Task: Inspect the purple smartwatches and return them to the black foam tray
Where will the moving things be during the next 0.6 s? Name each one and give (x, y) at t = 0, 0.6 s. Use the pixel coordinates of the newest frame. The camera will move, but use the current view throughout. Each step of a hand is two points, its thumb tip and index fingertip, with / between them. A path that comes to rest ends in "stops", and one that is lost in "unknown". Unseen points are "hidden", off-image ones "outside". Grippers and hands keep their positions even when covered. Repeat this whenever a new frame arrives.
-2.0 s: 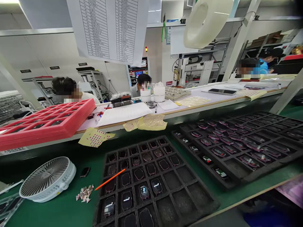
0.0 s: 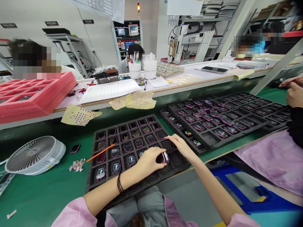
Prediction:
stack of purple smartwatches: (164, 158) (176, 160)
left hand: (166, 164)/(167, 151) (183, 168)/(178, 154)

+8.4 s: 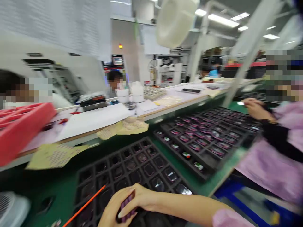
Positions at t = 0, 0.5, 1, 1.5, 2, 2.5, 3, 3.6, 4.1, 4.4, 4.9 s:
orange stick tool: (85, 206) (85, 206) (85, 206) (85, 206) (85, 206) (85, 206) (85, 206) (85, 206) (85, 206) (85, 206) (91, 203)
black foam tray of dark-screen watches: (130, 180) (130, 180) (130, 180) (130, 180) (130, 180) (130, 180) (130, 180) (130, 180) (130, 180) (130, 180) (132, 199)
stack of purple smartwatches: (126, 207) (124, 216) (124, 217) (127, 223) outside outside outside outside outside outside outside
right hand: (118, 222)/(121, 213) outside/(120, 221) outside/(120, 224) outside/(115, 225) outside (148, 222)/(140, 213) outside/(141, 216) outside/(148, 226) outside outside/(157, 209) outside/(160, 224)

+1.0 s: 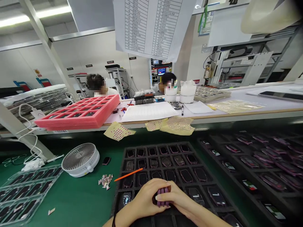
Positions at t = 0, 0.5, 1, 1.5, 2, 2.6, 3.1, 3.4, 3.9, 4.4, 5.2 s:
orange stick tool: (128, 175) (128, 175) (128, 175) (128, 175) (128, 175) (128, 175) (128, 175) (128, 175) (135, 170) (109, 172) (94, 187)
black foam tray of dark-screen watches: (166, 180) (166, 180) (166, 180) (166, 180) (166, 180) (166, 180) (166, 180) (166, 180) (167, 187) (165, 164) (149, 135)
stack of purple smartwatches: (162, 196) (166, 201) outside outside outside outside outside outside outside outside hidden
left hand: (168, 208)/(171, 186) (165, 212)/(171, 188) outside/(177, 223) outside/(172, 219) outside/(155, 221) outside outside outside/(137, 221) (132, 175)/(134, 173) (106, 179)/(108, 175) (91, 191)/(93, 189)
right hand: (155, 199)/(158, 199) (160, 205)/(155, 196) outside (186, 216)/(175, 203) (183, 226)/(177, 206) outside/(184, 219) outside outside/(196, 212) outside/(199, 226) (168, 201)/(163, 178) (149, 164)/(148, 155)

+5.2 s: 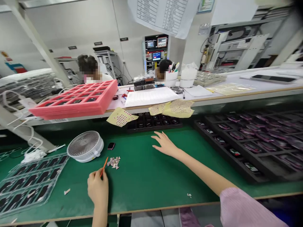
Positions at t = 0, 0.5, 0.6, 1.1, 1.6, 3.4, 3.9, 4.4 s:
orange stick tool: (104, 168) (103, 174) stops
black foam tray of green-screen watches: (227, 148) (227, 148) (227, 148) (233, 142) (234, 144) (166, 174) (172, 164) (173, 164)
black foam tray of piled purple watches: (263, 139) (263, 139) (263, 139) (266, 130) (268, 127) (264, 152) (256, 151) (246, 149)
left hand: (103, 170)/(104, 169) (161, 159)/(161, 154) (199, 166)/(200, 160) (233, 145)/(229, 146) (238, 150)/(233, 148) (118, 191)/(121, 190) (125, 180)/(128, 176) (145, 197)/(139, 175)
right hand: (154, 144)/(152, 137) outside outside outside outside (286, 188)/(279, 173) unknown

